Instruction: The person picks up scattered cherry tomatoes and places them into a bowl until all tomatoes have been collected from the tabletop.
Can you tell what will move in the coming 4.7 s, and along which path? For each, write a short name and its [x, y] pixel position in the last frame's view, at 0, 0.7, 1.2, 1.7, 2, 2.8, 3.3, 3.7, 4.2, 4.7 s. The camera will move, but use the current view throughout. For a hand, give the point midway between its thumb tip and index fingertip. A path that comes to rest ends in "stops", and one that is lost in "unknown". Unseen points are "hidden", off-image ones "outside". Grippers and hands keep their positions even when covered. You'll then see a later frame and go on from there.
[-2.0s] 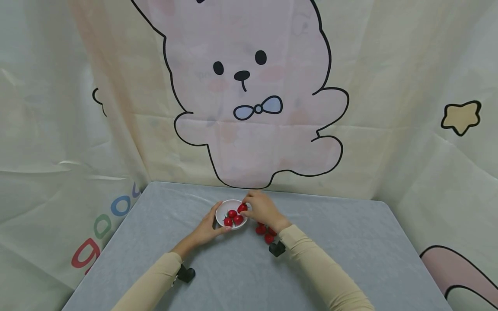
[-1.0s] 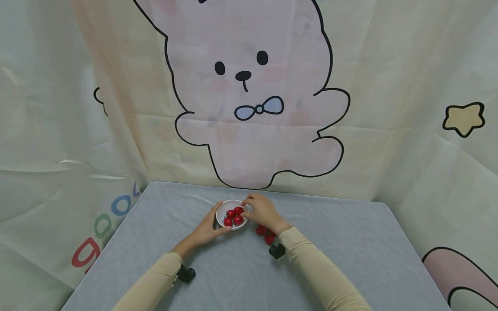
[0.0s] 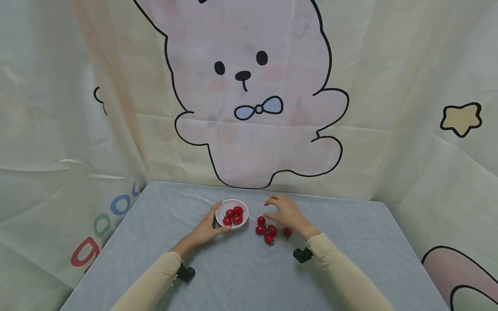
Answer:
red cherry tomato: [287, 232] [287, 232] [287, 232] [287, 231] [287, 230] [284, 219] [270, 212] [255, 209] [244, 210] [238, 210]
right hand: [268, 212] [292, 228] [291, 232] [290, 234] [290, 233] [287, 222] [273, 215] [257, 212] [245, 214] [239, 214]

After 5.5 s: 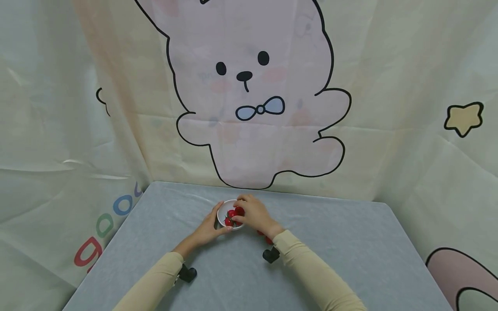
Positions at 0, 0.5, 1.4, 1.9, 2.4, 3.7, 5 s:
red cherry tomato: [274, 231] [274, 231] [274, 231] [274, 231] [274, 230] [275, 229] [267, 211]
right hand: [235, 214] [238, 213] [269, 213] [278, 224] [278, 232] [277, 234] [270, 215]

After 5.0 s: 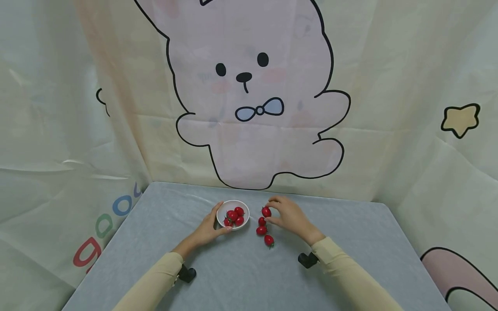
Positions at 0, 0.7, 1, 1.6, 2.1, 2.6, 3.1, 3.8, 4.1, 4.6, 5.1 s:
red cherry tomato: [266, 212] [249, 209] [245, 210] [245, 214] stops
right hand: [269, 215] [251, 212] [248, 214] [247, 216] [249, 217] [256, 217] [267, 224] [271, 244] [270, 244] [270, 243] [270, 240]

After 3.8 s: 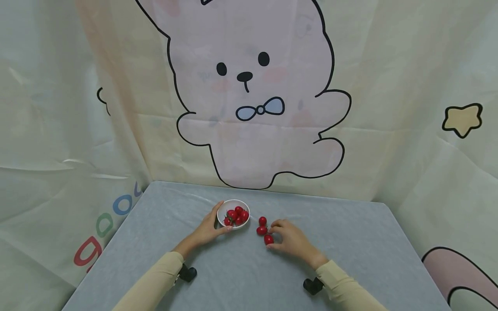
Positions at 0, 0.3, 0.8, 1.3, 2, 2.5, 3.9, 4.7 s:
red cherry tomato: [269, 239] [268, 239] [269, 239] [270, 236] [270, 225] [260, 216] [233, 202] [230, 205]
right hand: [271, 244] [270, 244] [270, 242] [271, 240] [271, 228] [261, 219] [234, 206] [239, 202]

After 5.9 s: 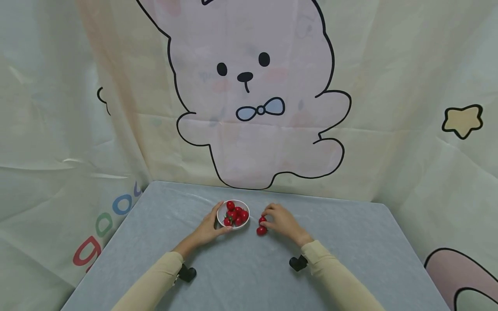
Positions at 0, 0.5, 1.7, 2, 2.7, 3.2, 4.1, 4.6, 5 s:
red cherry tomato: [262, 220] [263, 221] [247, 214] [244, 215] [236, 223] stops
right hand: [264, 222] [264, 225] [249, 218] [244, 220] [255, 221] [262, 235] stops

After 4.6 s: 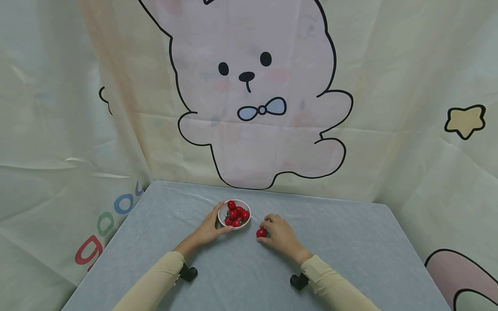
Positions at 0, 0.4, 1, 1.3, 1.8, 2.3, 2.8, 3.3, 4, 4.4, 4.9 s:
red cherry tomato: [261, 233] [261, 233] [262, 230] [262, 229] [262, 230] [262, 230] [263, 225] [261, 217] [255, 210] [246, 208] [236, 206]
right hand: [262, 236] [263, 238] [264, 231] [265, 234] [263, 233] [264, 236] [264, 229] [262, 220] [256, 213] [247, 211] [237, 209]

